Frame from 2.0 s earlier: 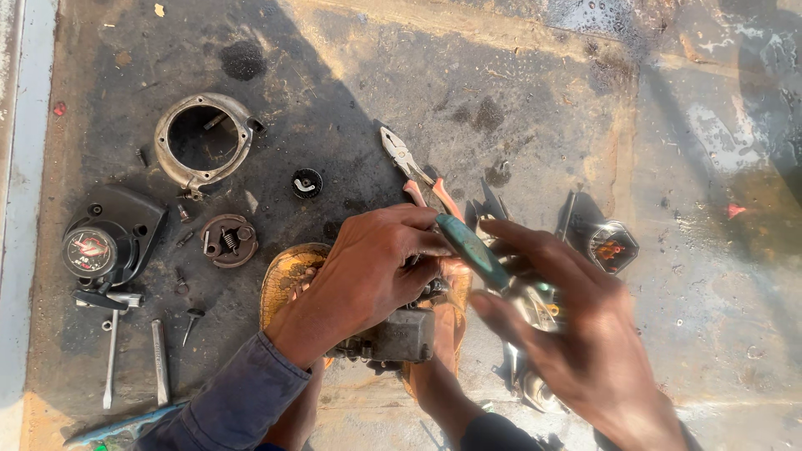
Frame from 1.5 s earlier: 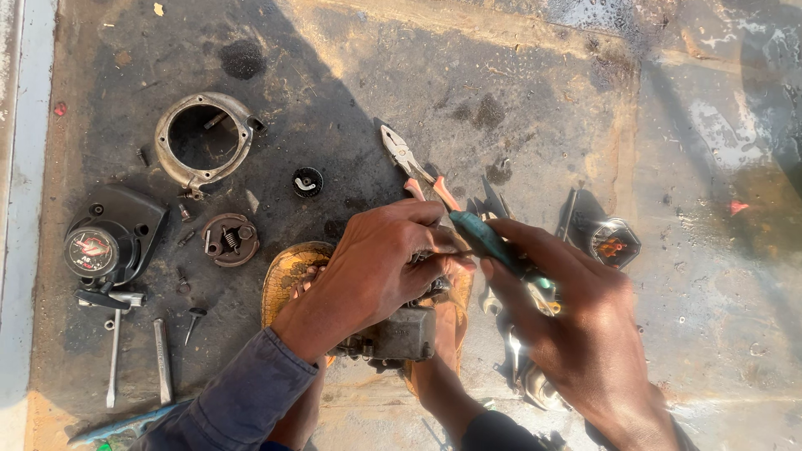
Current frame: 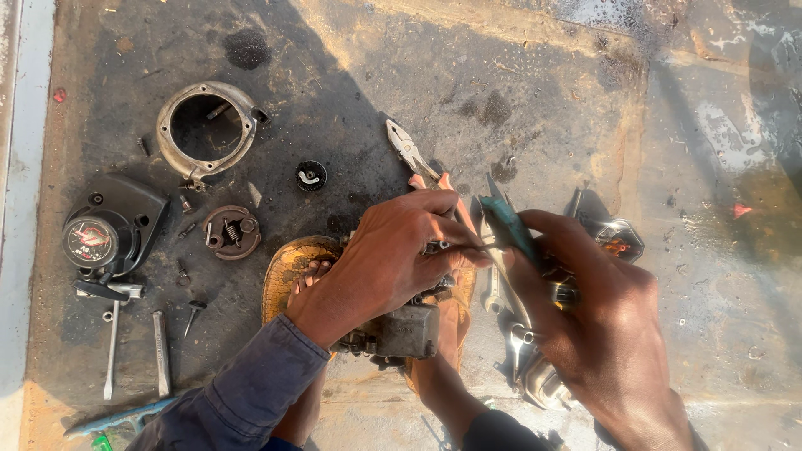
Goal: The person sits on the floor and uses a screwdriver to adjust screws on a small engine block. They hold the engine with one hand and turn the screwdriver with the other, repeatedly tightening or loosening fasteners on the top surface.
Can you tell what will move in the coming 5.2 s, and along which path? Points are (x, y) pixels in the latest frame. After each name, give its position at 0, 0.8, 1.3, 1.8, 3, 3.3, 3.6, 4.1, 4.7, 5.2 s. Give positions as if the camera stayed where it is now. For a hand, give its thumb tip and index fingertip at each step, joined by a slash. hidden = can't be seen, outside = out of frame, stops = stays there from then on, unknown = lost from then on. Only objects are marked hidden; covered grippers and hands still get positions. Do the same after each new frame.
teal T-handle screwdriver: (504, 233) (489, 248) (487, 258) (483, 267) (488, 244) (480, 232) (490, 240) (488, 245) (490, 251) (485, 247)
left hand: (471, 269)/(486, 253) (453, 267)/(461, 242) (451, 277)/(460, 253) (449, 277)/(458, 256) (453, 273)/(460, 252) (456, 272)/(462, 249) (454, 275)/(460, 251) (452, 272)/(456, 248) stops
right hand: (517, 261)/(525, 227) (492, 273)/(499, 218) (529, 250)/(538, 227) (499, 233)/(514, 224) (438, 290)/(459, 259) (483, 238)/(495, 224) (467, 296)/(511, 271) (521, 263)/(527, 263) (500, 237)/(519, 222) (500, 247)/(507, 233)

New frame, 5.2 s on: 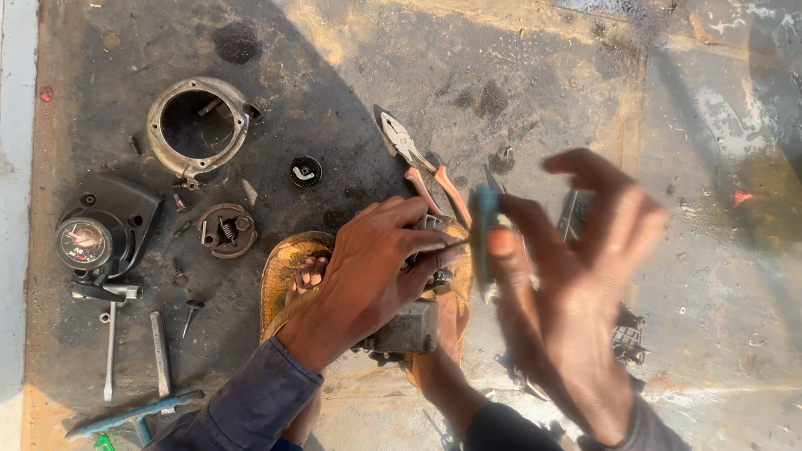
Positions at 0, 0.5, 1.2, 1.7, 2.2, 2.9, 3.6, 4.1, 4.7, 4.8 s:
right hand: (496, 239)/(503, 224) (480, 232)/(485, 217) (458, 306)/(493, 275) (444, 303)/(463, 279) (456, 275)/(469, 236) (493, 240)/(501, 211) (440, 290)/(455, 258) (424, 321)/(463, 277) (430, 326)/(488, 264) (453, 256)/(505, 212)

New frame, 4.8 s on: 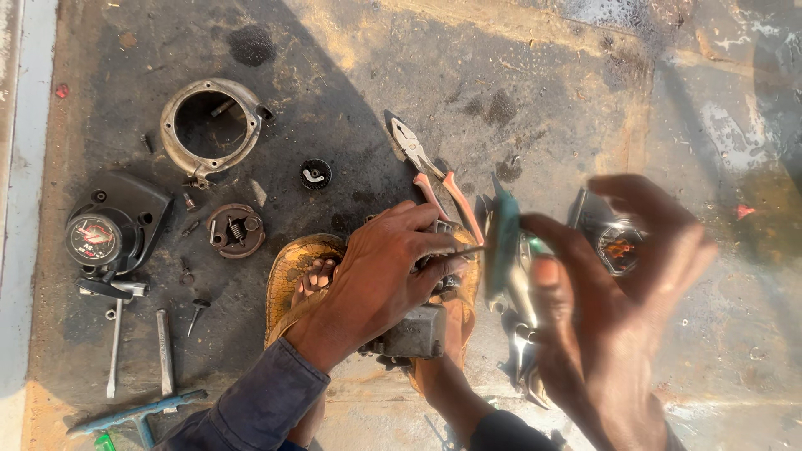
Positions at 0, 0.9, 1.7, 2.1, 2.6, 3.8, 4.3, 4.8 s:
teal T-handle screwdriver: (499, 244) (501, 246) (477, 251) (499, 251) (475, 238) (448, 227) (391, 254) (378, 235)
left hand: (455, 272)/(461, 250) (455, 275)/(457, 256) (454, 276)/(457, 255) (452, 275)/(452, 259) (460, 268)/(461, 252) (453, 273)/(448, 253) (408, 292)/(418, 268) (412, 291)/(409, 266)
right hand: (465, 262)/(518, 221) (446, 300)/(476, 263) (461, 269)/(481, 219) (467, 298)/(468, 290) (472, 293)/(494, 271) (447, 283)/(462, 275) (436, 275)/(443, 261) (434, 272)/(440, 260)

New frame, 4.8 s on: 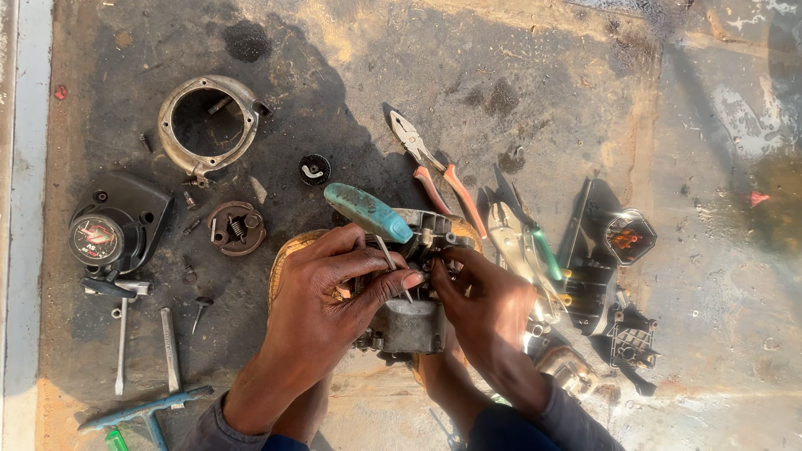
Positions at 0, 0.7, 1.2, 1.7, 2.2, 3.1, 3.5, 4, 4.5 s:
teal T-handle screwdriver: (376, 229) (375, 236) (366, 208) (399, 214) (494, 237) (429, 230) (415, 221) (440, 251) (455, 239)
small grey engine block: (411, 291) (410, 291) (409, 286) (407, 285) (400, 283) (398, 282) (401, 281) (400, 279) (410, 278)
small dark screw: (429, 257) (431, 255) (460, 284) hidden hidden hidden hidden hidden hidden
left hand: (411, 285)/(409, 260) (412, 290)/(408, 267) (385, 256)/(381, 282) (392, 262)/(404, 273) (347, 232)/(369, 254) (347, 216)/(360, 215) (410, 176)/(414, 195) (420, 180)/(416, 201) (412, 181)/(416, 192)
right hand: (436, 266)/(442, 254) (437, 266)/(441, 255) (477, 291)/(481, 275) (423, 262)/(432, 245) (505, 203)/(508, 183) (436, 231)/(428, 207) (417, 231)/(417, 202) (407, 239)/(419, 249) (420, 247)/(427, 247)

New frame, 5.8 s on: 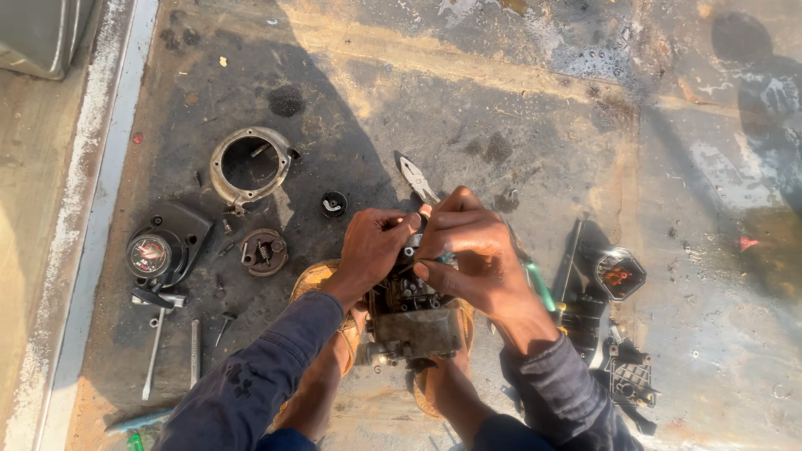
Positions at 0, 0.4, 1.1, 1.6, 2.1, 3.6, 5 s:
teal T-handle screwdriver: (444, 258) (445, 262) (446, 269) (424, 274) (454, 268) (435, 271) (447, 255)
small grey engine block: (412, 302) (392, 310) (409, 316) (407, 315) (413, 319) (413, 316) (420, 316)
left hand: (418, 217)/(407, 241) (419, 217)/(405, 232) (422, 290)/(431, 276) (431, 278)/(440, 261) (427, 286)/(438, 265) (434, 286)/(441, 268) (432, 286)/(439, 272)
right hand: (419, 281)/(425, 272) (393, 303)/(415, 293) (454, 291)/(421, 290) (454, 273)/(423, 263) (492, 278)/(494, 252) (400, 291)/(393, 214) (424, 274)/(421, 202)

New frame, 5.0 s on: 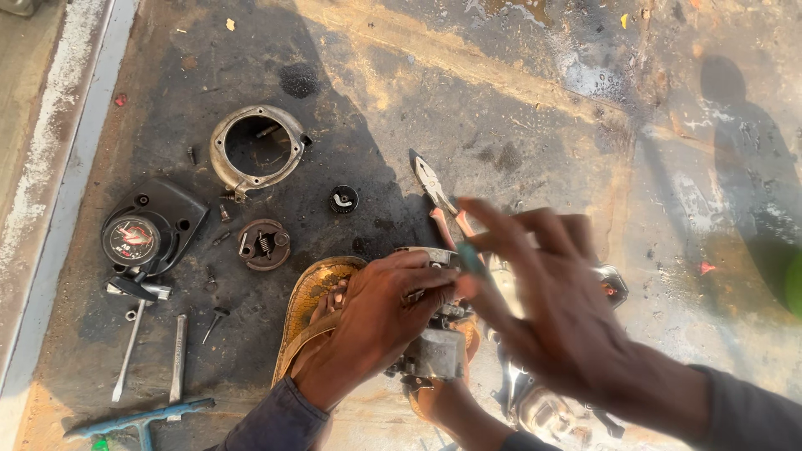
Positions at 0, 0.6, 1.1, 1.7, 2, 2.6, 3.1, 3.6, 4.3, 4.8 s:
teal T-handle screwdriver: (474, 268) (485, 258) (470, 258) (480, 276) (465, 257) (470, 274) (479, 269) (466, 267) (456, 283) (480, 274)
right hand: (466, 292)/(463, 216) (442, 366)/(417, 300) (448, 335)/(443, 250) (476, 310)/(474, 238) (458, 288)/(471, 209) (487, 327)/(485, 260) (444, 352)/(443, 295) (482, 332)/(474, 274) (463, 339)/(458, 266) (452, 374)/(438, 321)

